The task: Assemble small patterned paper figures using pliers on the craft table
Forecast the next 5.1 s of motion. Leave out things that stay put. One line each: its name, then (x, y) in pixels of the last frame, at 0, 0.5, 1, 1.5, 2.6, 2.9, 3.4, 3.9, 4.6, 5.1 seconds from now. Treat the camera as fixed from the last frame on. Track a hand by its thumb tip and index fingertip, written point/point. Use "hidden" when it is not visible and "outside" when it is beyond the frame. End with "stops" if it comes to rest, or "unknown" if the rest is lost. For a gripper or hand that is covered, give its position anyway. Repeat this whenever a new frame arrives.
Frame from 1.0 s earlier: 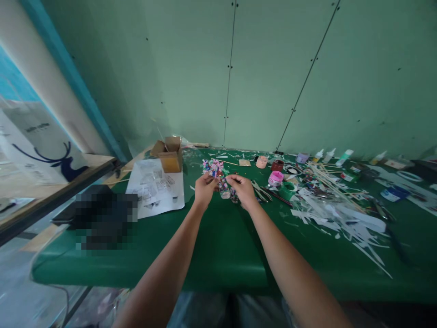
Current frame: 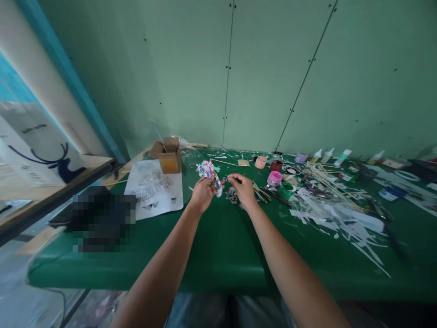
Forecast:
pink and blue patterned paper figure: (210, 174) (213, 175) (209, 176) (216, 174) (219, 181) (219, 181) (219, 181) hidden hidden hidden
small patterned paper piece: hidden hidden hidden hidden (230, 206) (230, 204) (223, 200) (223, 181) stops
left hand: (215, 177)/(212, 175) (218, 178)/(214, 178) (216, 178)/(213, 178) (219, 181)/(217, 180) (236, 211)/(239, 206) (236, 211)/(236, 206) (230, 207)/(227, 202) (224, 183)/(225, 179) stops
right hand: (229, 177)/(228, 179) (228, 178)/(227, 179) (231, 176)/(229, 177) (229, 177)/(229, 180) (234, 176)/(235, 175) (236, 176)/(237, 176) (236, 174)/(236, 178) (234, 176)/(233, 176) (228, 182)/(229, 181) (228, 181)/(227, 182)

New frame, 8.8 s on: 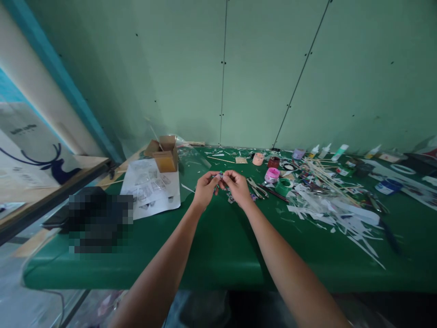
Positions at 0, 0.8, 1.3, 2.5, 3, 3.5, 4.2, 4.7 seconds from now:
pink and blue patterned paper figure: hidden hidden hidden hidden (218, 179) (220, 184) (221, 173) (221, 168)
small patterned paper piece: (219, 178) (220, 179) (221, 178) (223, 178) (230, 178) (229, 177) hidden hidden
left hand: (222, 175)/(222, 176) (220, 176)/(221, 175) (220, 176)/(221, 173) (220, 182)/(224, 171) (214, 184)/(210, 179) (210, 181)/(211, 180) (213, 182)/(212, 180) (221, 177)/(223, 176)
right hand: (223, 175)/(224, 180) (223, 176)/(220, 178) (225, 176)/(223, 178) (223, 177)/(222, 179) (232, 172)/(231, 170) (231, 172)/(231, 168) (227, 175)/(226, 172) (226, 175)/(224, 175)

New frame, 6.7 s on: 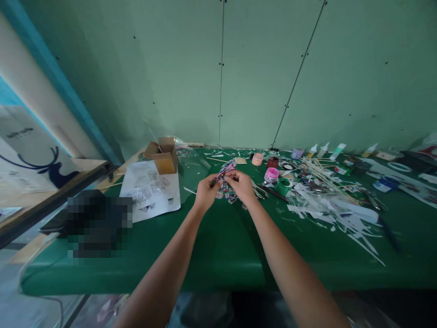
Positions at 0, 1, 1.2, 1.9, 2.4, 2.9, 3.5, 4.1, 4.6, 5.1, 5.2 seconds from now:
pink and blue patterned paper figure: (225, 174) (224, 172) (223, 171) (212, 172) (218, 189) (219, 191) (215, 175) (213, 173) (213, 174) (218, 178) (221, 179)
left hand: (222, 181)/(224, 176) (222, 183)/(224, 181) (222, 181)/(222, 182) (219, 178)/(215, 184) (218, 188)/(223, 183) (219, 187)/(222, 183) (220, 179)/(217, 179) (218, 177)/(217, 180) (216, 175)/(214, 177) (221, 180)/(217, 185) (223, 181)/(218, 186)
right hand: (226, 177)/(226, 177) (230, 182)/(228, 184) (226, 180)/(229, 175) (224, 181)/(223, 187) (232, 177)/(224, 174) (231, 180)/(222, 179) (224, 180)/(220, 182) (220, 183)/(217, 184) (223, 182)/(219, 182) (232, 175)/(232, 171) (236, 172)/(235, 168)

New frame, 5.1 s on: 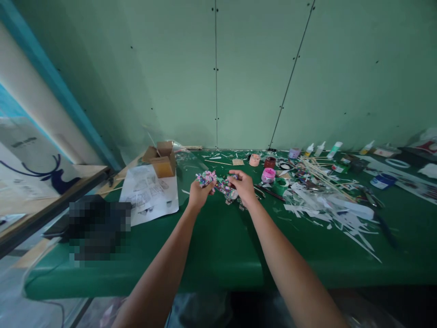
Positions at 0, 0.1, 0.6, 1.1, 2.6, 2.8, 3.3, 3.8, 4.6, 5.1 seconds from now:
pink and blue patterned paper figure: (208, 180) (211, 181) (203, 187) (194, 192) stops
small patterned paper piece: (236, 177) (236, 175) (229, 182) (222, 190) (226, 192) (226, 190) (217, 174) (217, 179) (219, 183) (219, 184)
metal pliers: (258, 191) (258, 191) hidden hidden (248, 189) (251, 186) (252, 174) (238, 181) (231, 187) (231, 188)
left hand: (217, 182)/(213, 187) (218, 183)/(214, 188) (205, 189)/(196, 176) (213, 190)/(217, 185) (228, 191)/(228, 193) (228, 187)/(225, 187) (219, 181)/(213, 182) (219, 179)/(219, 186) (221, 182)/(221, 189) (221, 183)/(220, 188)
right hand: (228, 176)/(228, 173) (231, 174)/(231, 170) (248, 182)/(245, 183) (243, 189)/(241, 189) (250, 191)/(247, 185) (254, 182)/(257, 178) (250, 180)/(251, 180) (232, 183)/(235, 191) (227, 189)/(231, 193) (226, 189)/(229, 196)

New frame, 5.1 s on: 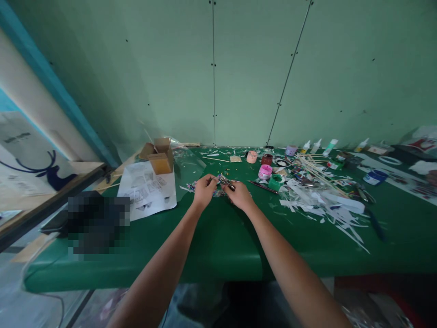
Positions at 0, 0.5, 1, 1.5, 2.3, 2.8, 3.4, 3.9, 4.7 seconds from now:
metal pliers: (227, 183) (226, 184) (227, 185) (227, 184) (227, 184) (227, 184) (229, 182) (237, 175) (237, 175)
right hand: (223, 185)/(226, 192) (223, 189)/(226, 193) (222, 189)/(226, 198) (224, 189)/(227, 194) (227, 188)/(229, 190) (226, 188)/(228, 190) (227, 184)/(227, 187) (228, 180)/(224, 178) (227, 182)/(226, 181)

